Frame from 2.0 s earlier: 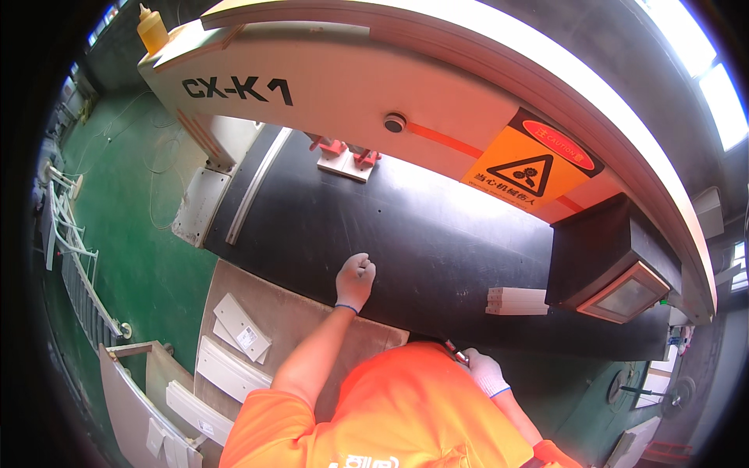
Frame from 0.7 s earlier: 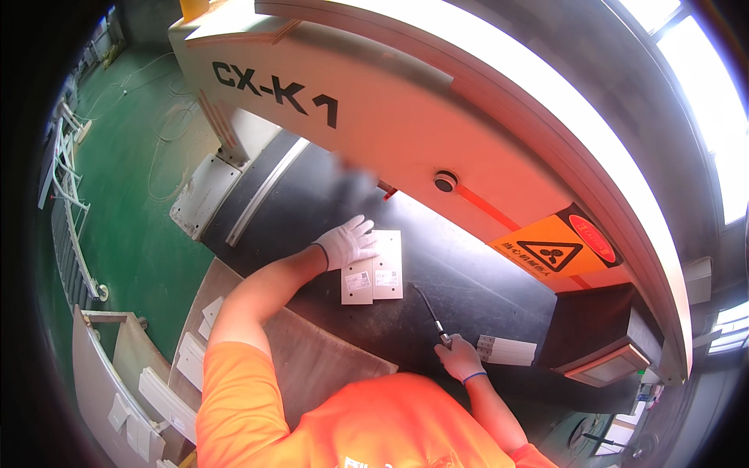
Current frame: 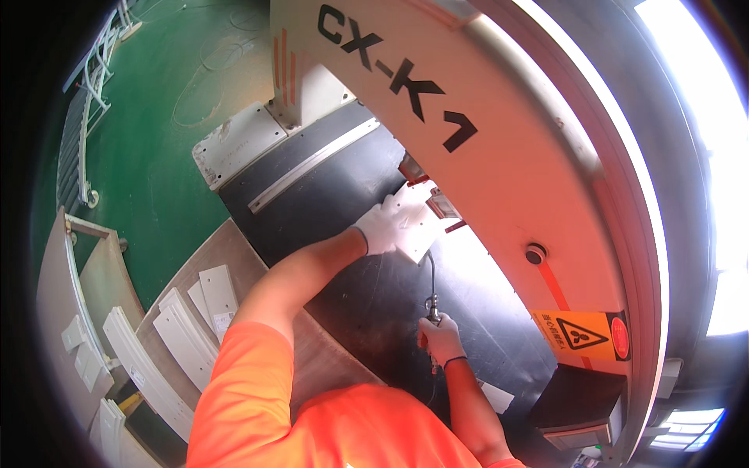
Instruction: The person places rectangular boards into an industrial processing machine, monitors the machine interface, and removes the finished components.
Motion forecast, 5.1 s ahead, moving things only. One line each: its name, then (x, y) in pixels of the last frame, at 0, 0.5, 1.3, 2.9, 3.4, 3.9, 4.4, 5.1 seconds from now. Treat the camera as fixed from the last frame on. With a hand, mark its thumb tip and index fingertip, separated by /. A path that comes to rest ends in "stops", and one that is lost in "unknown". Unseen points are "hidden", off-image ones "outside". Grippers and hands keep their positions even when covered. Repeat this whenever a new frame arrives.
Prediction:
air blow gun: (433, 308) (443, 276) (418, 374) (413, 393) (430, 407) (416, 409) (415, 404) (411, 398)
small white drilled board: (399, 211) (398, 201) (398, 186) stops
small white drilled board: (421, 232) (421, 216) hidden (421, 212) stops
left hand: (392, 245)/(408, 229) (406, 211)/(418, 198) (522, 241)/(513, 237) (341, 271)/(341, 276) stops
right hand: (422, 320)/(427, 326) (433, 285)/(437, 293) (409, 387)/(412, 391) (406, 402)/(412, 407) (418, 412)/(416, 419) (404, 419)/(412, 420) (406, 414)/(412, 416) (405, 408)/(412, 409)

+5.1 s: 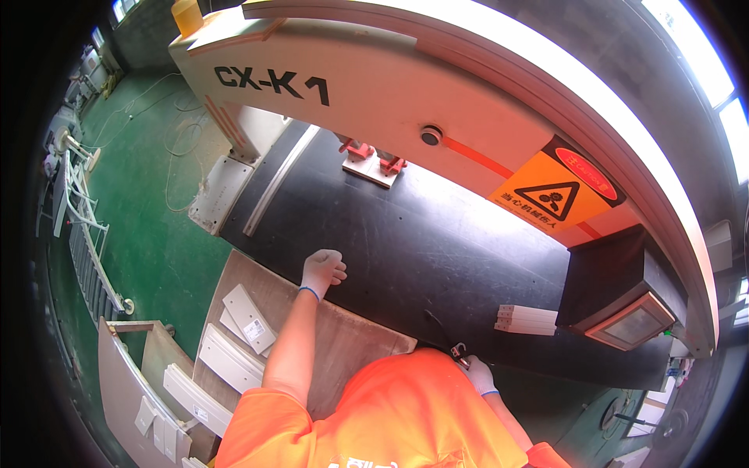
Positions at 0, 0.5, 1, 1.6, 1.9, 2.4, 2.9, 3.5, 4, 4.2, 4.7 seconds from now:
air blow gun: (458, 352) (474, 352) (469, 352) (469, 351) (471, 350) (475, 352) (457, 327) (449, 315) (449, 331) (458, 332) (465, 345)
small white drilled board: (358, 164) (358, 164) (358, 164) (358, 164) (358, 164) (360, 170) (362, 178) (419, 284) (428, 296) (426, 302) (452, 335)
small white drilled board: (382, 173) (382, 173) (382, 173) (382, 173) (382, 173) (383, 177) (391, 190) (444, 301) (452, 322) (455, 326) (462, 328)
left hand: (337, 254)/(341, 258) (337, 253)/(341, 258) (337, 253)/(340, 257) (338, 251)/(342, 257) (344, 245)/(348, 250) (376, 180)/(345, 165) (387, 189)/(352, 171) (408, 318)/(393, 293) (410, 318)/(408, 313) (409, 325)/(411, 323) (430, 360)/(435, 358)
right hand: (453, 364)/(465, 364) (464, 361)/(472, 368) (461, 362)/(470, 370) (461, 362)/(470, 369) (462, 362)/(471, 369) (467, 363)/(475, 370) (451, 342)/(459, 343) (435, 326)/(437, 329) (437, 340)/(437, 344) (443, 347)/(442, 351) (460, 356)/(463, 353)

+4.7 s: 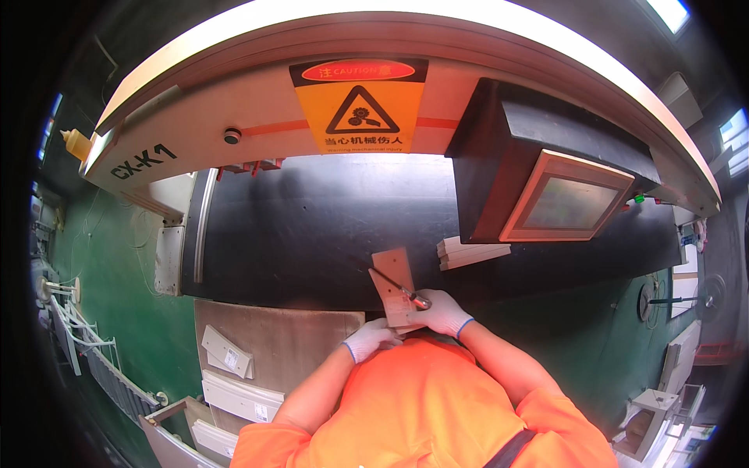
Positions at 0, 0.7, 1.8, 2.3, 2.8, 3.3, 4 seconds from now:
air blow gun: (415, 300) (490, 281) (398, 269) (391, 241) (370, 253) (322, 195) (358, 258)
small white drilled board: (394, 295) (471, 261) (470, 276) (470, 276) (470, 276) hidden hidden
small white drilled board: (394, 284) (471, 256) stops
small white drilled board: (226, 351) (226, 351) (226, 351) (226, 351) (306, 208) (273, 179) (252, 180)
small white drilled board: (217, 362) (217, 362) (272, 261) (287, 228) (285, 211) (272, 181) (236, 185)
left hand: (393, 327)/(402, 323) (406, 305)/(403, 298) (292, 279)/(265, 266) (307, 248)/(280, 233) (315, 247)/(301, 226) (282, 188)/(278, 176) (269, 200)/(257, 195)
right hand: (413, 313)/(418, 307) (500, 282)/(499, 267) (394, 283)/(408, 288) (390, 257)/(398, 264) (368, 270)/(374, 273) (323, 214)/(330, 218) (352, 268)/(362, 280)

